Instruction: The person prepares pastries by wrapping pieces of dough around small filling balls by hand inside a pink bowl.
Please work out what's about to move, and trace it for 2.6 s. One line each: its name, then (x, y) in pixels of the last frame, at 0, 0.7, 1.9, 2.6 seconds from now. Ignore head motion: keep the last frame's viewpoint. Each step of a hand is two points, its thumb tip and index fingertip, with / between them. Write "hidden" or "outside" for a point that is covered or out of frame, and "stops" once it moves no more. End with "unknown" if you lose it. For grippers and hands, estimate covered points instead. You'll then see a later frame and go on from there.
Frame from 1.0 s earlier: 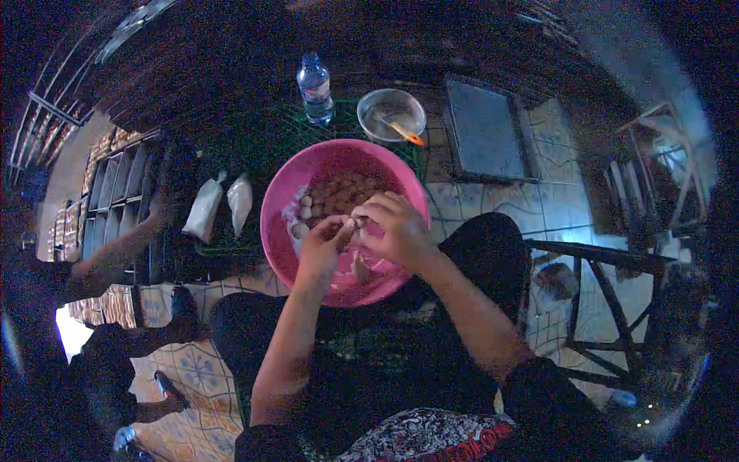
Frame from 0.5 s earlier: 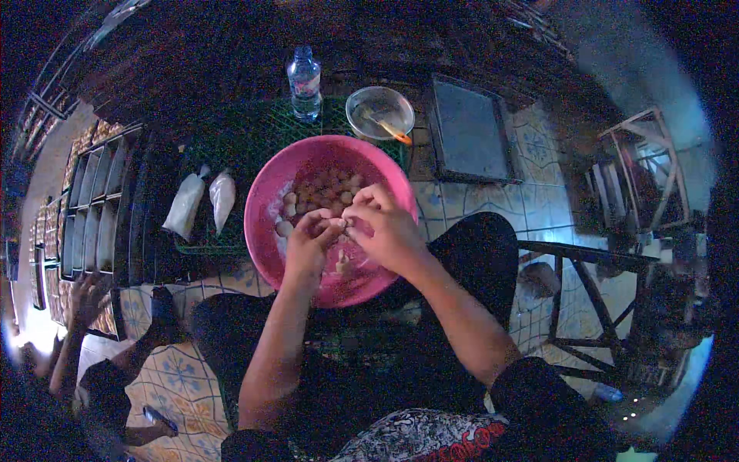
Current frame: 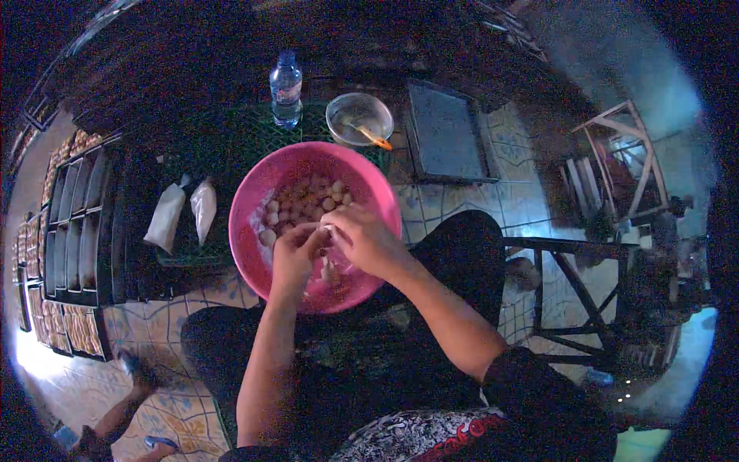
small piece of pale dough wrapped around filling: (326, 230) (325, 242) (316, 224) (301, 242)
left hand: (325, 227)/(325, 225) (321, 237)/(317, 234) (307, 221)/(309, 215) (300, 244)/(297, 235)
right hand: (333, 229)/(330, 216) (332, 249)/(332, 224) (321, 228)/(320, 215) (309, 237)/(305, 229)

